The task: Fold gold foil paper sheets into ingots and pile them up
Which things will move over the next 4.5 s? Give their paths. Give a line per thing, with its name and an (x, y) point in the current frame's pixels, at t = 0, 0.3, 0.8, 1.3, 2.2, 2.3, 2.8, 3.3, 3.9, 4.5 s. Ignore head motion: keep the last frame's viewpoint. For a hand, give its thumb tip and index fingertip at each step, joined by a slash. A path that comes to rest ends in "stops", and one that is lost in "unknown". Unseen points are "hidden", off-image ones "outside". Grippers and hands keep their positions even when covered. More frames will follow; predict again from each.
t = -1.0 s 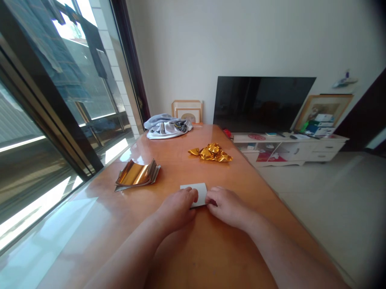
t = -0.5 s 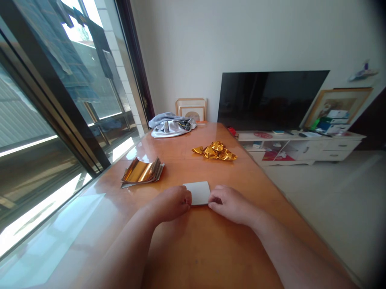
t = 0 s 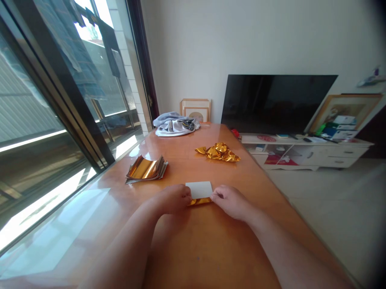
left hand: (190, 201)/(187, 206) (191, 198)/(185, 203) (192, 198)/(186, 201) (192, 199)/(185, 201) (192, 200)/(186, 200) (192, 200)/(186, 200) (192, 200)/(187, 198) (199, 205)/(201, 208) (203, 214)/(205, 209) (202, 214)/(207, 208)

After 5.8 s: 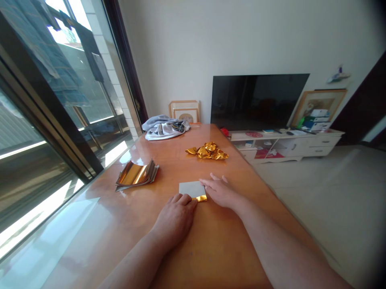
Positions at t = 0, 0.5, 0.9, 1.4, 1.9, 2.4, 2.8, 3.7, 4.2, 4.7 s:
left hand: (194, 211)/(201, 204) (192, 205)/(200, 203) (188, 203)/(192, 197) (186, 205)/(191, 205) (181, 200)/(181, 203) (181, 199)/(180, 202) (179, 200)/(180, 201) (185, 200)/(193, 196) (193, 204)/(196, 205) (191, 212)/(194, 207)
right hand: (208, 188)/(199, 181) (204, 195)/(202, 196) (204, 199)/(203, 199) (204, 202)/(202, 203) (203, 196)/(206, 201) stops

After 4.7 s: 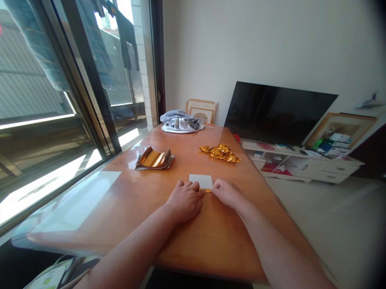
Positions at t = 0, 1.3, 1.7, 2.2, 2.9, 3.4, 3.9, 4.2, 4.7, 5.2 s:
left hand: (202, 200)/(205, 196) (203, 201)/(203, 197) (205, 201)/(204, 197) (208, 202)/(210, 192) (202, 202)/(201, 191) (201, 203)/(196, 189) (201, 205)/(193, 189) (201, 205)/(192, 190) (199, 198)/(197, 184) (206, 204)/(206, 196)
right hand: (215, 190)/(217, 193) (205, 201)/(211, 188) (208, 199)/(217, 186) (209, 198)/(210, 187) stops

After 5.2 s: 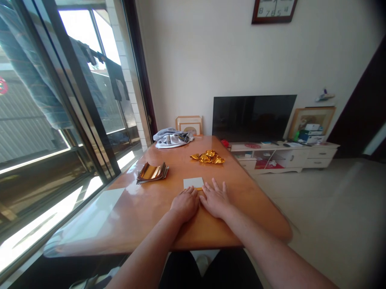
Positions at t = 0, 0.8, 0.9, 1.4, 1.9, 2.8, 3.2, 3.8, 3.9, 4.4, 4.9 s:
gold foil sheet with white backing: (194, 184) (194, 185) (193, 184) (194, 184) (192, 185) (204, 180) (204, 184) (208, 197) (208, 197) (206, 199) (206, 200)
left hand: (199, 199)/(199, 193) (196, 196)/(199, 194) (197, 196)/(199, 194) (195, 197)/(199, 191) (192, 190)/(190, 196) (193, 190)/(192, 189) (197, 195)/(199, 194) (194, 197)/(197, 197) (194, 197)/(197, 198) (195, 199)/(198, 200) (195, 200)/(202, 197)
right hand: (200, 196)/(202, 186) (206, 192)/(207, 188) (209, 190)/(208, 185) (205, 180)/(204, 181) (196, 183)/(195, 177) (205, 181)/(208, 179) (202, 186)/(204, 185) (217, 190)/(219, 183) (217, 195)/(217, 185) (210, 195)/(209, 184) (210, 198)/(210, 197)

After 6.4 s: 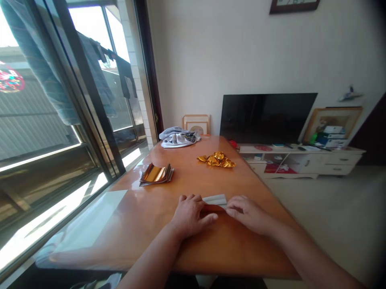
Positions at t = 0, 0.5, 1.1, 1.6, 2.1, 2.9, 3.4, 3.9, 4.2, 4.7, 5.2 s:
left hand: (218, 216)/(210, 212) (210, 205)/(208, 211) (212, 207)/(210, 210) (213, 208)/(209, 209) (211, 207)/(210, 209) (208, 212)/(211, 207) (209, 212)/(209, 209) (208, 212)/(208, 209) (210, 215)/(211, 214) stops
right hand: (229, 212)/(228, 215) (228, 199)/(227, 205) (228, 200)/(229, 204) (230, 200)/(230, 203) (229, 200)/(229, 203) (225, 203)/(224, 206) (224, 205)/(221, 208) (224, 205)/(220, 208) stops

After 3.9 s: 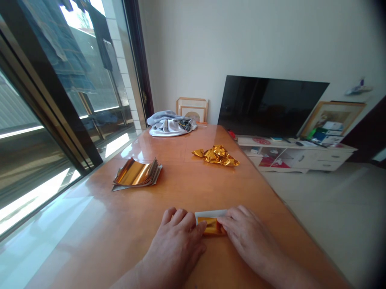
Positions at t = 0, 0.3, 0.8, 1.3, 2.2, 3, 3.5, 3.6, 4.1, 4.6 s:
gold foil sheet with white backing: (209, 224) (210, 224) (210, 224) (211, 224) (213, 224) (212, 225) (214, 227) (214, 226) (215, 229) (212, 228)
left hand: (205, 244)/(205, 237) (209, 250)/(210, 245) (209, 252)/(207, 246) (209, 252)/(210, 247) (213, 253)/(216, 239) (216, 261)/(221, 240) (217, 265)/(222, 244) (217, 265)/(221, 244) (219, 268)/(220, 245) (206, 254)/(215, 242)
right hand: (226, 227)/(221, 230) (226, 227)/(222, 231) (225, 232)/(220, 228) (225, 232)/(221, 228) (238, 229)/(229, 226) (227, 260)/(221, 232) (230, 278)/(224, 233) (235, 278)/(228, 233) (244, 249)/(233, 225) (220, 260)/(220, 232)

